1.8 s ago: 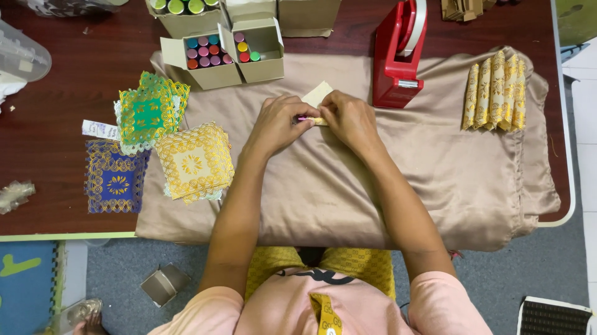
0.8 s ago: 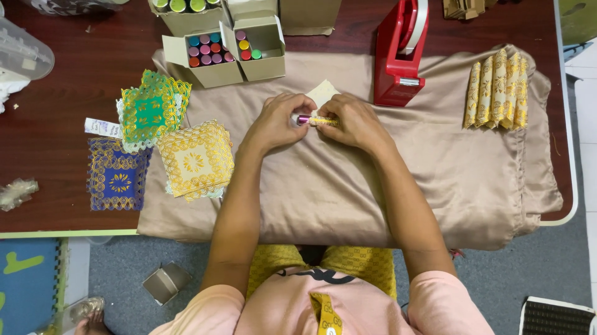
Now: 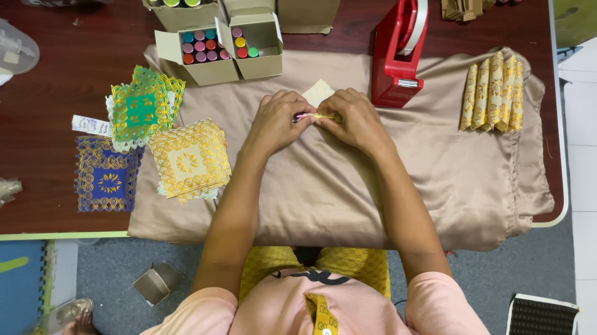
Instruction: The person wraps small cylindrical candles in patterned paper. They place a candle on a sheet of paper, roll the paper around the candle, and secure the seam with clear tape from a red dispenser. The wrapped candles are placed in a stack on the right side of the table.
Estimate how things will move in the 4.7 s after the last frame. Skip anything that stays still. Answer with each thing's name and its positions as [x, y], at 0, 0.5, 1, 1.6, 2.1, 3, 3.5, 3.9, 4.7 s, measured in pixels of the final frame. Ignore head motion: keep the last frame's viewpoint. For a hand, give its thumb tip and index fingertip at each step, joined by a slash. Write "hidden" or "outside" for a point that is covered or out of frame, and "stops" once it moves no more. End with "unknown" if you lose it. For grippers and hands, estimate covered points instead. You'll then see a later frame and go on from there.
candle in gold patterned paper: [315, 115] [312, 112] [310, 108] [314, 108] [317, 109] [316, 107] [314, 107] [318, 102] [319, 102]
left hand: [312, 122]/[312, 116] [296, 112]/[305, 101] [307, 113]/[310, 105] [309, 114]/[311, 104] [309, 116]/[312, 107] [310, 113]/[311, 107] [312, 112]/[315, 103] stops
right hand: [318, 125]/[321, 112] [319, 118]/[321, 111] [317, 115]/[320, 104] [319, 109]/[321, 104] [326, 101]/[328, 90] [323, 112]/[321, 107] [320, 108]/[324, 108] [321, 105]/[323, 106] [323, 104]/[328, 103]

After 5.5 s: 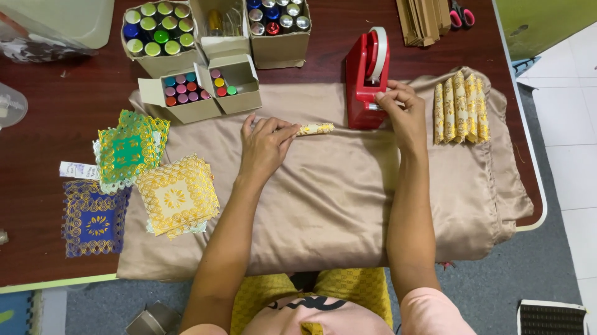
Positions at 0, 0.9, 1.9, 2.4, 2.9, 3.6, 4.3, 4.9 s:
piece of clear tape: [375, 100] [381, 91] [377, 117] [378, 116] [348, 127] [302, 125] stops
right hand: [379, 94]/[378, 100] [380, 96]/[387, 95] [372, 122]/[374, 127] [375, 124]/[379, 126] [354, 126]/[356, 128] [303, 126]/[303, 132] [301, 123]/[303, 133] [300, 126]/[303, 138]

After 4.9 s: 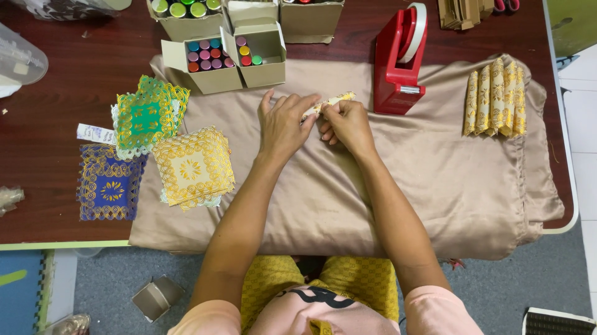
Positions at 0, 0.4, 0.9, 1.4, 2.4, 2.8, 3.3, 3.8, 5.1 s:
candle in gold patterned paper: [324, 105] [325, 105] [324, 105] [322, 107] [317, 114] [317, 114] [321, 119] stops
right hand: [322, 107]/[324, 120] [325, 110]/[324, 122] [325, 109]/[328, 126] [341, 106]/[335, 92] [323, 121]/[324, 110] [324, 121]/[323, 109] [330, 100]/[324, 102] [328, 99]/[324, 103] [319, 116]/[321, 106]

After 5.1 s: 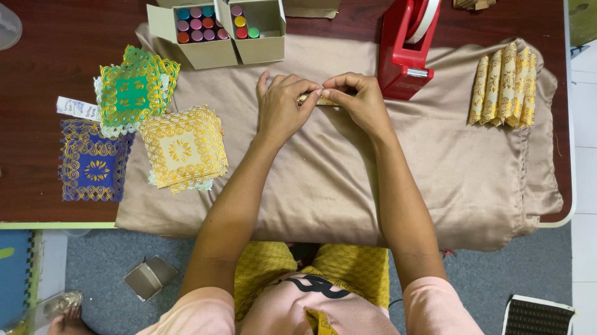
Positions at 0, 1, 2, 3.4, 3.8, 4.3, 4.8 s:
candle in gold patterned paper: [322, 100] [321, 99] [317, 99] [316, 94] [323, 92] [324, 77] [313, 76]
left hand: [318, 94]/[319, 92] [318, 95]/[318, 92] [315, 106]/[313, 94] [313, 104]/[313, 92] [314, 101]/[317, 84] [303, 81]/[281, 43] [312, 76]/[305, 77]
right hand: [319, 97]/[322, 87] [326, 84]/[324, 81] [322, 92]/[322, 91] [323, 102]/[319, 89] [323, 104]/[325, 75] [330, 89]/[336, 77] [321, 92]/[328, 80]

